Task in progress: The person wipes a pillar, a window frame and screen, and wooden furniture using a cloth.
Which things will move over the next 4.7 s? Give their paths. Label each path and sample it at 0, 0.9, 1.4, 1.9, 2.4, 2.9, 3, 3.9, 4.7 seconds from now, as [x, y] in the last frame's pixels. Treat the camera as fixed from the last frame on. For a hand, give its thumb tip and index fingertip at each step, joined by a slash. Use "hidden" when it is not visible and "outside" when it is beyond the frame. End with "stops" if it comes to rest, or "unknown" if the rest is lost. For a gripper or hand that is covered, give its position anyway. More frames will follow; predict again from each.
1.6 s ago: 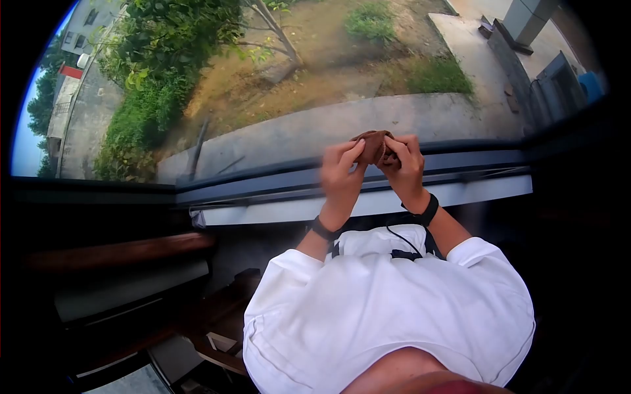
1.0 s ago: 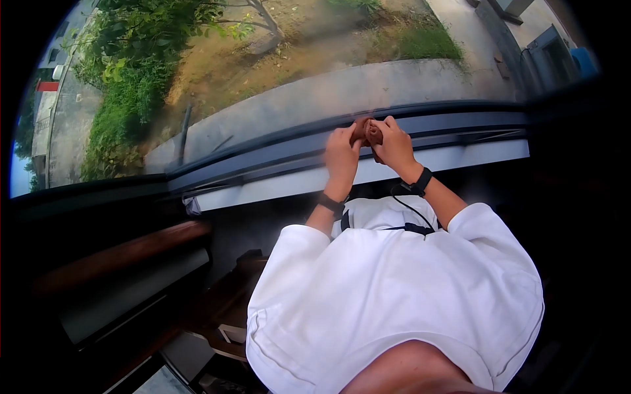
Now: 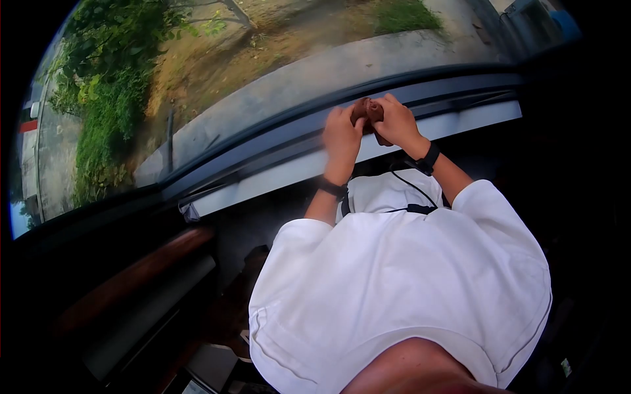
brown cloth: [369, 112] [400, 105] [496, 83] [517, 88] [544, 63] [527, 59] [537, 54] [543, 50] [535, 57]
left hand: [362, 121]/[355, 107] [394, 111]/[390, 102] [494, 85]/[490, 79] [514, 91]/[514, 80] [538, 65]/[548, 56] [522, 64]/[532, 53] [529, 57]/[538, 46] [533, 52]/[546, 43] [530, 62]/[540, 50]
right hand: [378, 119]/[372, 104] [407, 113]/[407, 102] [500, 88]/[496, 79] [517, 95]/[518, 82] [536, 65]/[545, 58] [520, 64]/[531, 54] [532, 59]/[544, 50] [538, 55]/[550, 46] [527, 61]/[538, 52]

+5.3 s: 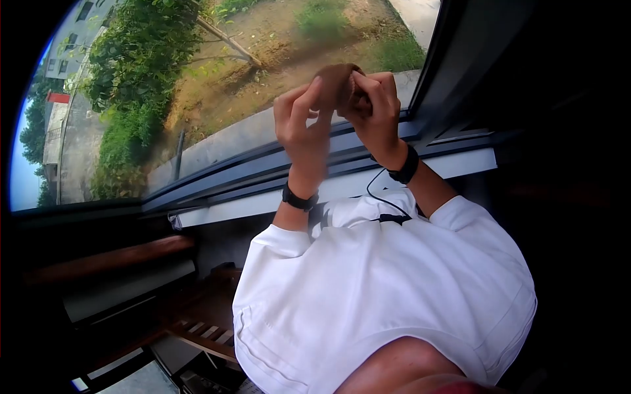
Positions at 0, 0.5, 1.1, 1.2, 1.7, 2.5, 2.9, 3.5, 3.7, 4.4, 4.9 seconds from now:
brown cloth: [341, 88] [362, 135] [378, 136] [363, 140] [352, 147] [336, 163] [411, 120] [465, 116] [491, 106] [487, 115] [444, 141]
left hand: [325, 99]/[320, 78] [352, 143]/[351, 127] [369, 143]/[369, 129] [356, 148]/[354, 134] [345, 155]/[341, 140] [329, 173]/[323, 157] [399, 135]/[396, 106] [448, 119]/[461, 103] [476, 108]/[496, 93] [474, 118]/[485, 98] [437, 147]/[443, 130]
right hand: [344, 96]/[352, 74] [367, 143]/[368, 128] [381, 145]/[384, 129] [369, 149]/[369, 133] [357, 156]/[359, 141] [342, 172]/[341, 155] [411, 132]/[425, 109] [456, 121]/[475, 109] [476, 109]/[500, 99] [478, 118]/[498, 103] [441, 145]/[450, 128]

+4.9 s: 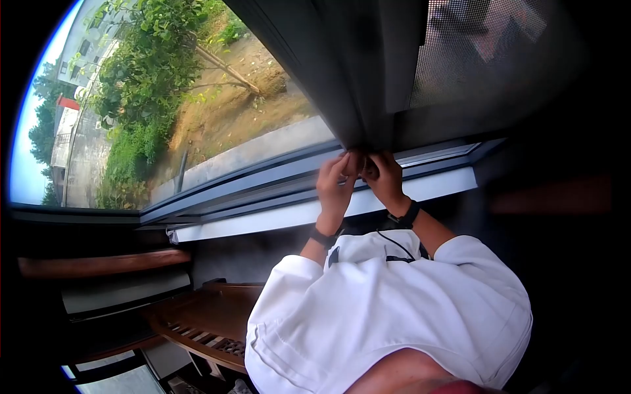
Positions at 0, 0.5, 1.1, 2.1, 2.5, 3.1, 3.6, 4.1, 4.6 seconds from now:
brown cloth: [360, 164] [349, 151] [330, 173] [311, 173] [311, 175] [396, 145] [472, 120] [425, 151] [468, 147]
left hand: [352, 171]/[349, 155] [342, 161]/[336, 142] [194, 325]/[171, 312] [112, 323]/[109, 330] [117, 360]/[110, 359] [388, 169]/[394, 152] [464, 136]/[478, 115] [415, 164]/[416, 147] [461, 153]/[466, 140]
right hand: [364, 168]/[366, 152] [353, 155]/[357, 136] [335, 179]/[336, 163] [317, 181]/[318, 165] [317, 182]/[317, 164] [388, 155]/[400, 132] [458, 123]/[472, 112] [426, 156]/[429, 143] [465, 151]/[469, 139]

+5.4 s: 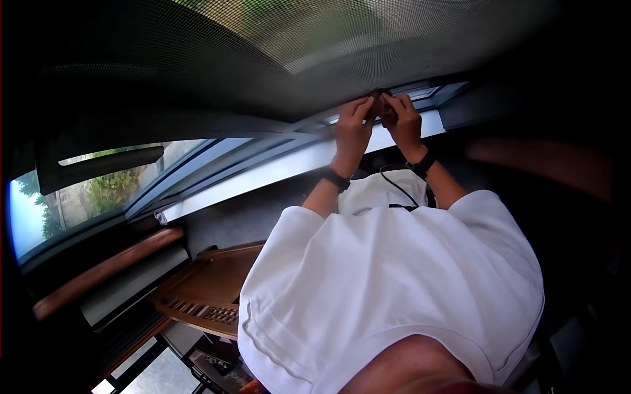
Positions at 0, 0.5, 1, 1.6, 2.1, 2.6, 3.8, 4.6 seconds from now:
brown cloth: [382, 106] [329, 126] [257, 141] [282, 144] [313, 131] [354, 117] [563, 116] [578, 124]
left hand: [372, 114]/[372, 99] [323, 135]/[319, 122] [247, 146]/[235, 138] [274, 150]/[266, 141] [308, 138]/[301, 127] [347, 124]/[343, 111] [559, 114]/[570, 109] [582, 130]/[595, 127]
right hand: [383, 111]/[384, 95] [335, 129]/[332, 118] [258, 140]/[253, 126] [289, 143]/[283, 130] [318, 132]/[316, 121] [355, 118]/[357, 108] [550, 119]/[570, 117] [556, 115]/[568, 112]

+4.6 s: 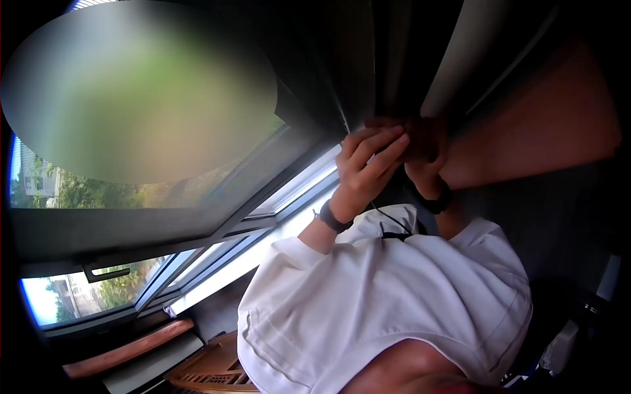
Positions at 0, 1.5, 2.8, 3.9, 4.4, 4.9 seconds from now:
brown cloth: [410, 138] [355, 105] [466, 67] [478, 75] [475, 56] [433, 112]
left hand: [397, 151]/[403, 135] [343, 96]/[329, 79] [461, 90]/[471, 69] [479, 89]/[485, 70] [474, 75]/[481, 51] [431, 128]/[431, 110]
right hand: [394, 142]/[409, 127] [358, 124]/[358, 84] [457, 79]/[471, 61] [478, 79]/[465, 69] [458, 66]/[477, 42] [424, 118]/[432, 104]

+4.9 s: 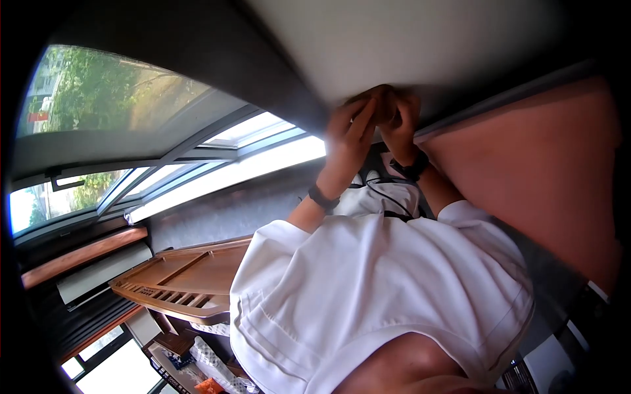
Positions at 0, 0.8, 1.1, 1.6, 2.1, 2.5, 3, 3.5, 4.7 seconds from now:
brown cloth: [382, 104] [351, 111] [356, 170] [354, 267] [327, 344] [319, 354] [332, 349] [318, 345] [314, 339]
left hand: [370, 120]/[372, 101] [348, 129]/[338, 116] [362, 184]/[346, 176] [363, 273]/[347, 274] [331, 347]/[322, 347] [326, 354]/[316, 354] [332, 352]/[331, 348] [318, 346]/[316, 344] [319, 341]/[315, 339]
right hand: [373, 107]/[385, 95] [356, 114]/[350, 97] [366, 169]/[352, 160] [361, 263]/[346, 262] [338, 340]/[322, 341] [324, 351]/[317, 353] [335, 347]/[331, 348] [320, 343]/[317, 344] [315, 338]/[314, 338]

